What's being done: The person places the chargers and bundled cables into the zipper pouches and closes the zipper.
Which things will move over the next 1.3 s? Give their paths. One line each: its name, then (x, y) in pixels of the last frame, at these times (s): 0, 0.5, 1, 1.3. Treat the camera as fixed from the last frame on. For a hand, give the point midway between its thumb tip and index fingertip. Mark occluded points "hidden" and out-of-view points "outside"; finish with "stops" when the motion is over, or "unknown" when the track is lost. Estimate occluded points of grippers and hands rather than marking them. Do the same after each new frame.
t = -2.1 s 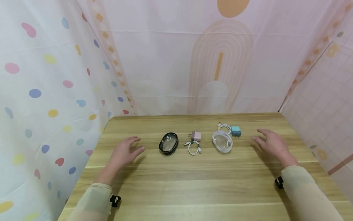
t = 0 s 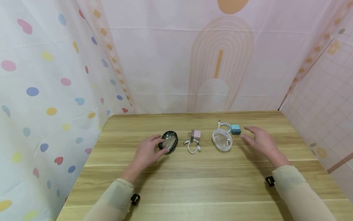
right hand: (234, 131) (226, 130) (216, 131) (209, 134)

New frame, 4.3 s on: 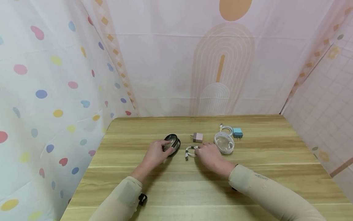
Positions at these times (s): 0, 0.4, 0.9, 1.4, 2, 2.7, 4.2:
coiled white cable with dark tie: (191, 151) (188, 150) (180, 149) (176, 150) (175, 153) (173, 155) (178, 152)
right hand: (189, 154) (186, 150) (177, 147) (174, 148) (175, 148) (169, 155) (184, 147)

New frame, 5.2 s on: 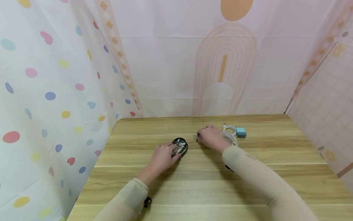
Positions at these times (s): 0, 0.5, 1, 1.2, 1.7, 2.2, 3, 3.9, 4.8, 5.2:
pink wall charger: (200, 138) (199, 138) (199, 138) (199, 138) (195, 140) (189, 148) hidden (180, 144) (180, 146) (181, 147)
left hand: (171, 150) (171, 150) (171, 150) (171, 149) (171, 148) (169, 145) (169, 144) (173, 148) (165, 141) (167, 142)
right hand: (190, 137) (193, 139) (195, 139) (195, 139) (190, 138) (182, 146) (174, 146) (177, 152) (178, 144) (179, 146)

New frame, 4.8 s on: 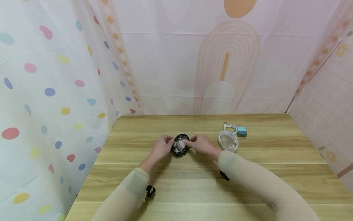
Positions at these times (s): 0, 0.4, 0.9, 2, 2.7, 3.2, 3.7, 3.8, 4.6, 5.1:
left hand: (165, 139) (168, 140) (170, 142) (170, 142) (169, 143) (170, 142) (173, 142) (173, 144) stops
right hand: (179, 142) (180, 145) (180, 144) (181, 133) (178, 139) (180, 140) (180, 139) (180, 139) (182, 141) (182, 143)

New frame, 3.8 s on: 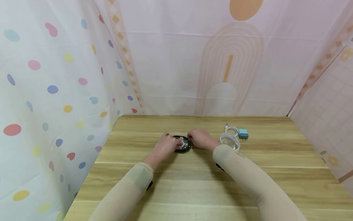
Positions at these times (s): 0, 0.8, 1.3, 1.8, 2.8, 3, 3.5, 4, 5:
right hand: (181, 139) (183, 141) (184, 144) (183, 146) (182, 143) (182, 144) (183, 145) stops

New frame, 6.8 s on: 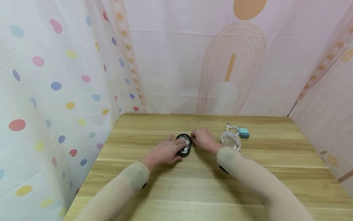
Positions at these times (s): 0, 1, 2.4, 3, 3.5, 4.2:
right hand: (184, 138) (185, 141) (183, 139) (184, 140) (187, 146) (187, 140)

